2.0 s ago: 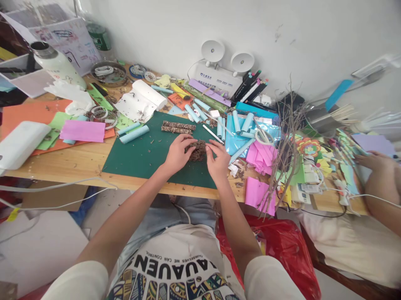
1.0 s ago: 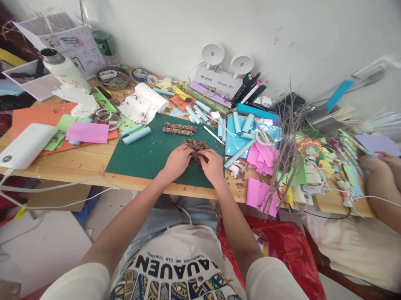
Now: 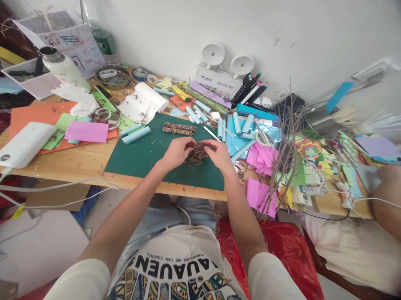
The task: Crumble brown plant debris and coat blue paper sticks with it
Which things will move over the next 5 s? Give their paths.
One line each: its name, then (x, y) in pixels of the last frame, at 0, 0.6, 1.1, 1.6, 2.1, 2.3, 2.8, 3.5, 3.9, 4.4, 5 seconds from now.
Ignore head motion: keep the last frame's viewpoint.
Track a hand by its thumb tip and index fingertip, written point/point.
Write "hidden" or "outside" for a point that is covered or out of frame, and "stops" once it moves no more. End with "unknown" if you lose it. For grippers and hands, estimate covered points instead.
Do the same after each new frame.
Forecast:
left hand: (191, 148)/(196, 147) (194, 162)/(198, 146) (192, 154)/(199, 144) (193, 154)/(196, 147) (191, 153)/(196, 148) (194, 153)/(198, 147) (194, 152)/(195, 151) (197, 150)/(198, 146) (195, 153)/(196, 151) (196, 167)/(198, 146) (195, 161)/(199, 147)
right hand: (205, 147)/(200, 144) (203, 158)/(205, 148) (203, 154)/(200, 146) (203, 152)/(201, 147) (202, 153)/(200, 148) (200, 152)/(199, 145) (204, 149)/(202, 146) (203, 150)/(203, 147) (201, 153)/(201, 150) (207, 155)/(204, 145) (207, 162)/(203, 156)

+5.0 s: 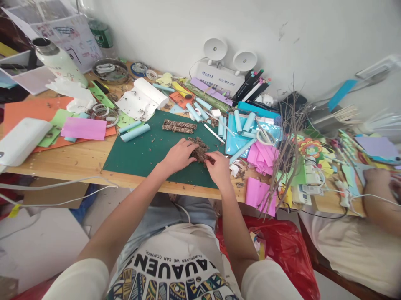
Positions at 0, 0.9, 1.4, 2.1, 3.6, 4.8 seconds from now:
left hand: (195, 160)/(199, 146) (200, 152)/(204, 151) (197, 148)/(199, 144) (197, 148)/(198, 146) (176, 132)/(178, 129) (144, 132)/(143, 123)
right hand: (207, 160)/(203, 154) (204, 151)/(204, 147) (199, 153)/(199, 143) (202, 151)/(197, 148) (209, 158)/(205, 153) (211, 161)/(206, 157)

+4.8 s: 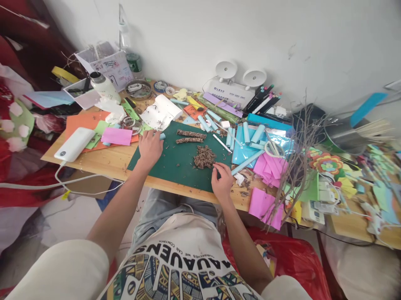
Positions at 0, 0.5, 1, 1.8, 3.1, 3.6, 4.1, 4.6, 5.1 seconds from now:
debris-coated paper stick: (189, 140) (190, 139) (188, 139) (180, 144) (185, 141) (170, 147) stops
left hand: (161, 140)/(160, 133) (183, 142)/(183, 141) (183, 143)/(185, 140) (192, 159)/(195, 153) (184, 144)/(185, 142) (182, 152)/(185, 149) (186, 152)/(188, 151) stops
right hand: (216, 169)/(212, 165) (214, 170)/(210, 165) (202, 140)/(200, 139) (205, 141)/(203, 137) (194, 145)/(193, 141) (186, 151)/(184, 146) (190, 153)/(188, 150) (189, 153)/(187, 152) (195, 154)/(194, 150)

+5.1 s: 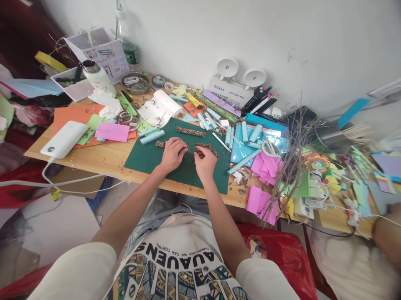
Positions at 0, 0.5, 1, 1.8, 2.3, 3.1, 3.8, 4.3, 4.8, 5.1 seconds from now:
left hand: (186, 148)/(188, 149) (187, 149)/(189, 151) (186, 148)/(188, 149) (186, 148)/(186, 148) (188, 149)/(188, 149) (186, 150)/(189, 149) (186, 150)/(188, 151) (188, 151)/(189, 150) (179, 152)/(183, 150) (178, 152)/(184, 149)
right hand: (196, 152)/(195, 147) (193, 150)/(188, 149) (196, 152)/(194, 147) (191, 149)/(189, 151) (199, 149)/(196, 146) (190, 149)/(185, 149) (191, 149)/(186, 151) (198, 149)/(195, 148) (199, 153)/(194, 150) (183, 154)/(182, 148)

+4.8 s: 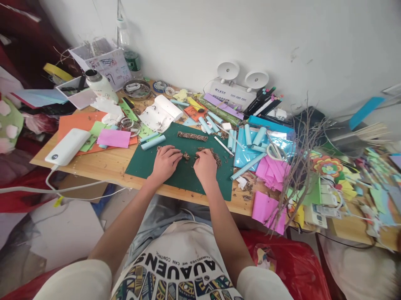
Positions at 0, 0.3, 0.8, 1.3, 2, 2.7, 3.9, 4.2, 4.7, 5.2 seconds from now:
left hand: (180, 157)/(184, 155) (179, 157)/(185, 154) (191, 153)/(190, 148) (192, 154)/(190, 153) (193, 156)/(191, 152) (195, 157)/(192, 153) (189, 151)/(187, 150) (187, 151)/(185, 149) (192, 153)/(190, 150) (193, 155)/(193, 153)
right hand: (200, 158)/(196, 154) (184, 159)/(183, 153) (192, 154)/(188, 150) (194, 156)/(190, 157) (194, 157)/(190, 157) (196, 155)/(192, 154) (194, 151)/(194, 150) (199, 153)/(195, 149) (194, 153)/(191, 150) (195, 155)/(193, 155)

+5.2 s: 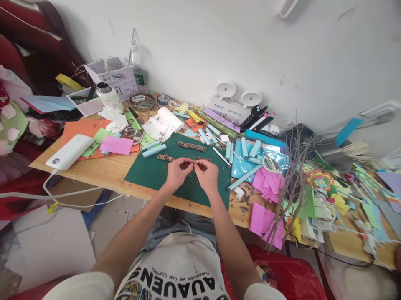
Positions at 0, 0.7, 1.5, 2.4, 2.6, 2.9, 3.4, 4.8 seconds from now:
left hand: (193, 164)/(192, 162) (193, 162)/(193, 159) (194, 167)/(195, 168) (195, 164)/(195, 163) (194, 161)/(193, 161) (194, 161)/(192, 158) (194, 164)/(194, 161) (177, 165)/(180, 157)

